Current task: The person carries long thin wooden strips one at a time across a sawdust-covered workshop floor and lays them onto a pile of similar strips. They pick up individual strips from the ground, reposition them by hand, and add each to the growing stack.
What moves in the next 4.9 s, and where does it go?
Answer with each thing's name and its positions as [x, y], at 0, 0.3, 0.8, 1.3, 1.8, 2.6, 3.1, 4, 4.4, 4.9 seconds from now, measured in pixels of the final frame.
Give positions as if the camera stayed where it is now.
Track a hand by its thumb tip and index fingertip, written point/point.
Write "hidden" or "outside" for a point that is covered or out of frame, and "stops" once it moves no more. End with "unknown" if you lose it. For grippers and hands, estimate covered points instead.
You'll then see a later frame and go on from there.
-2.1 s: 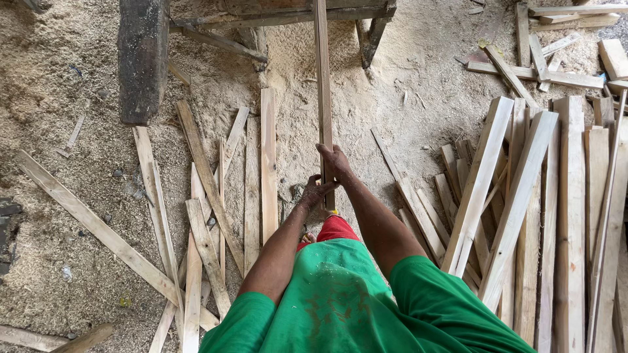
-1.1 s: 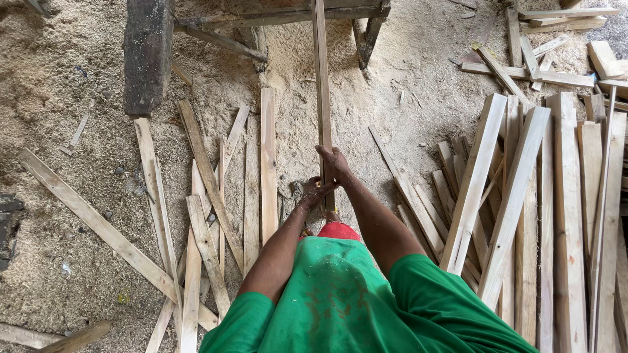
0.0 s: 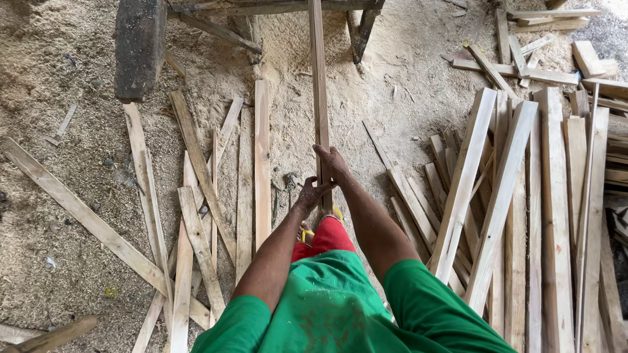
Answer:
long wooden strip: [322, 103] [322, 112] [322, 121] [323, 124] [323, 128] [324, 139] [326, 150] [330, 164] [332, 168] [332, 174]
long pale wooden strip: [318, 103] [318, 112] [319, 121] [319, 124] [319, 128] [320, 139] [321, 151] [326, 164] [327, 168] [327, 174]
left hand: [338, 182]/[318, 176] [338, 186]/[318, 179] [338, 195]/[319, 187] [337, 203]/[319, 194] [339, 210]/[320, 201] [339, 224]/[321, 213] [342, 233]/[322, 221] [347, 247]/[326, 232] [349, 250]/[330, 236] [349, 256]/[331, 240]
right hand: [311, 142]/[320, 148] [312, 147]/[322, 151] [312, 155]/[327, 157] [313, 163]/[324, 165] [313, 170]/[324, 172] [314, 183]/[323, 184] [316, 194]/[323, 194] [320, 207]/[330, 204] [320, 211]/[330, 209] [322, 217]/[333, 213]

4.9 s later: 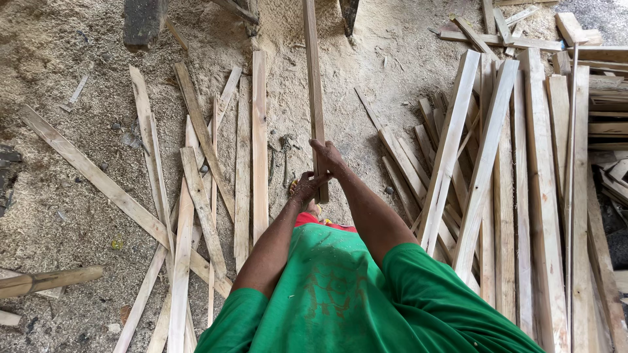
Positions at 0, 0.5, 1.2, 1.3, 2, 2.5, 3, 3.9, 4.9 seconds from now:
long wooden strip: [317, 100] [318, 106] [319, 115] [320, 117] [320, 128] [319, 136] [321, 147] [326, 184] [343, 272]
long pale wooden strip: [313, 100] [314, 106] [315, 116] [316, 117] [316, 129] [315, 137] [317, 149] [322, 187] [310, 280]
left hand: [333, 173]/[319, 170] [336, 175]/[320, 174] [336, 186]/[321, 181] [336, 187]/[320, 183] [336, 199]/[321, 194] [337, 208]/[321, 202] [337, 216]/[322, 209] [342, 262]/[329, 248] [320, 342]/[324, 330]
right hand: [308, 139]/[321, 144] [308, 140]/[319, 147] [310, 149]/[322, 158] [309, 151]/[320, 159] [308, 163]/[320, 167] [309, 171]/[320, 160] [310, 181]/[321, 168] [313, 228]/[326, 209] [349, 320]/[344, 313]

